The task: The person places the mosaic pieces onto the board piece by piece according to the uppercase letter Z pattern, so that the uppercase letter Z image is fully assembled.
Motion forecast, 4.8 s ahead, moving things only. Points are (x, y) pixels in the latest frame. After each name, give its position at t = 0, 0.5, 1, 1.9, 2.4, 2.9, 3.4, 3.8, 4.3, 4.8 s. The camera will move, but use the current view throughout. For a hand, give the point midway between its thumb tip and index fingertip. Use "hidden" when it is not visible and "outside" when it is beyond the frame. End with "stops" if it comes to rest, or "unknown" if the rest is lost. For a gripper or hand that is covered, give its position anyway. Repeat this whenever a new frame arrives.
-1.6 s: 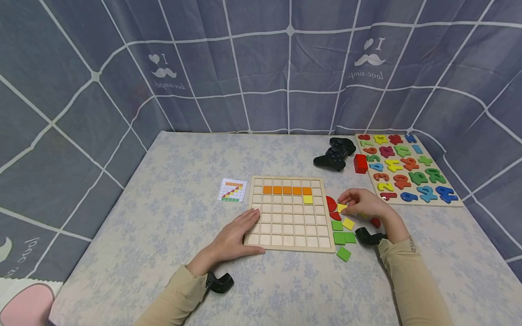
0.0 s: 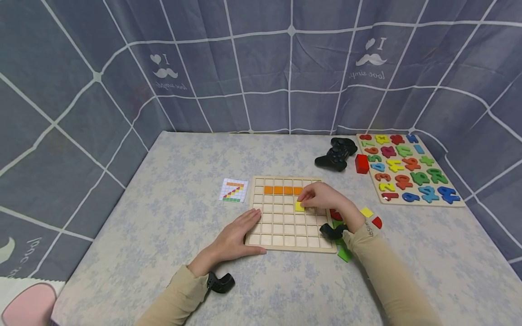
yellow square tile: (367, 212) hidden hidden (365, 212) (366, 213) (366, 214) (364, 214) (358, 215) (325, 209) (291, 215)
right hand: (298, 205) (309, 205) (338, 204) (360, 210) (361, 213) (361, 214) (357, 216) (353, 217) (321, 211) (290, 215)

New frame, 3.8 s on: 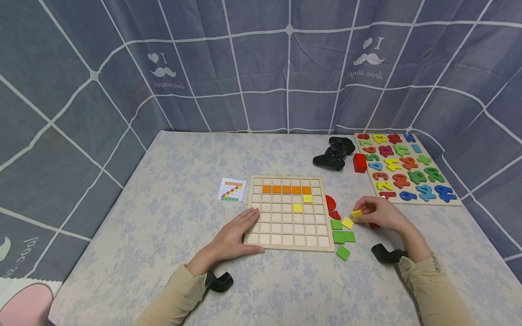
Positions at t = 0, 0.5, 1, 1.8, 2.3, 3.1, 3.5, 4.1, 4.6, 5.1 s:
yellow square tile: (356, 214) (323, 208) (289, 214) stops
right hand: (351, 215) (320, 210) (288, 214) (309, 206) (336, 210) (347, 215) (347, 219) (345, 222) (346, 221) (344, 217)

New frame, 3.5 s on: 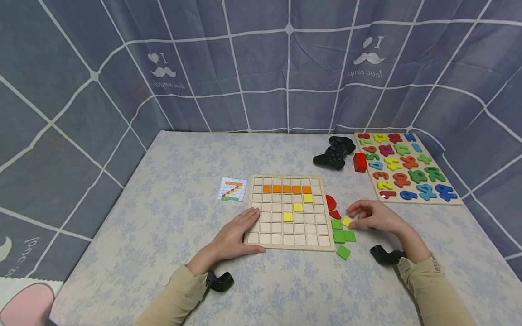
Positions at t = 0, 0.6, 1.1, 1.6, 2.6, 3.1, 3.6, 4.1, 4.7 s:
yellow square tile: (347, 221) (348, 222) (349, 220) (348, 217) (289, 221) (277, 228) stops
right hand: (347, 219) (346, 221) (346, 220) (344, 216) (288, 218) (275, 224) (299, 200) (324, 188) (328, 193)

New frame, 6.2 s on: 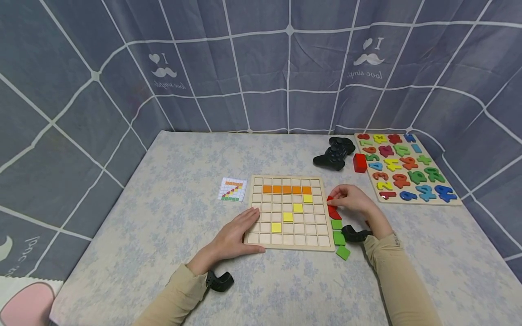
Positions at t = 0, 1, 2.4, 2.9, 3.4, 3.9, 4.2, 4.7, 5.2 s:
red quarter-circle tile: (329, 199) (298, 199) stops
red quarter-circle tile: (332, 209) (332, 209) (332, 209) (332, 209) (332, 208) (333, 210) (334, 207) (327, 194) (291, 201)
right hand: (327, 201) (296, 195) (330, 199) (329, 203) (327, 207) (328, 208) (331, 207) (321, 194) (290, 200)

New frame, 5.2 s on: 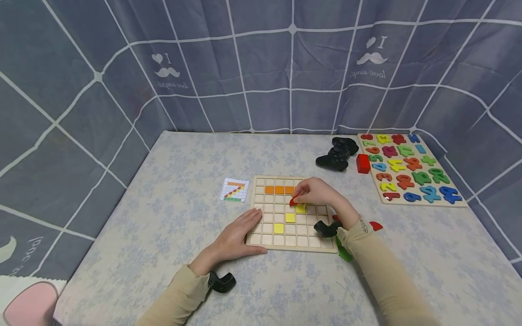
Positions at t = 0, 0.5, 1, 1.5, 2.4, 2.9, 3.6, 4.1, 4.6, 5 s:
red quarter-circle tile: (336, 218) (336, 218) (336, 218) (336, 218) (338, 218) (339, 218) (339, 215) (340, 214) (330, 205) (298, 210)
right hand: (292, 200) (290, 207) (318, 201) (331, 206) (333, 212) (333, 215) (335, 217) (335, 216) (322, 209) (294, 210)

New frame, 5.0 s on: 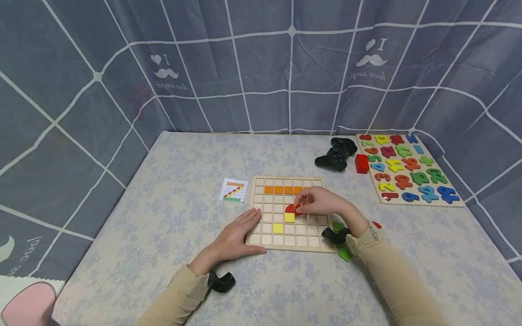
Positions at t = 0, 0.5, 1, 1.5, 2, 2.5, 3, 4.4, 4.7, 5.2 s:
red quarter-circle tile: (298, 210) (278, 219) (279, 218) (279, 218) (279, 218) (279, 218) (279, 218) (279, 218) (279, 218) hidden
red quarter-circle tile: (377, 225) (377, 225) (377, 225) (377, 225) (377, 225) (373, 224) (373, 226) (324, 214) (285, 220) (268, 229)
right hand: (294, 210) (275, 216) (291, 209) (331, 208) (358, 216) (368, 223) (369, 227) (320, 216) (283, 222) (264, 228)

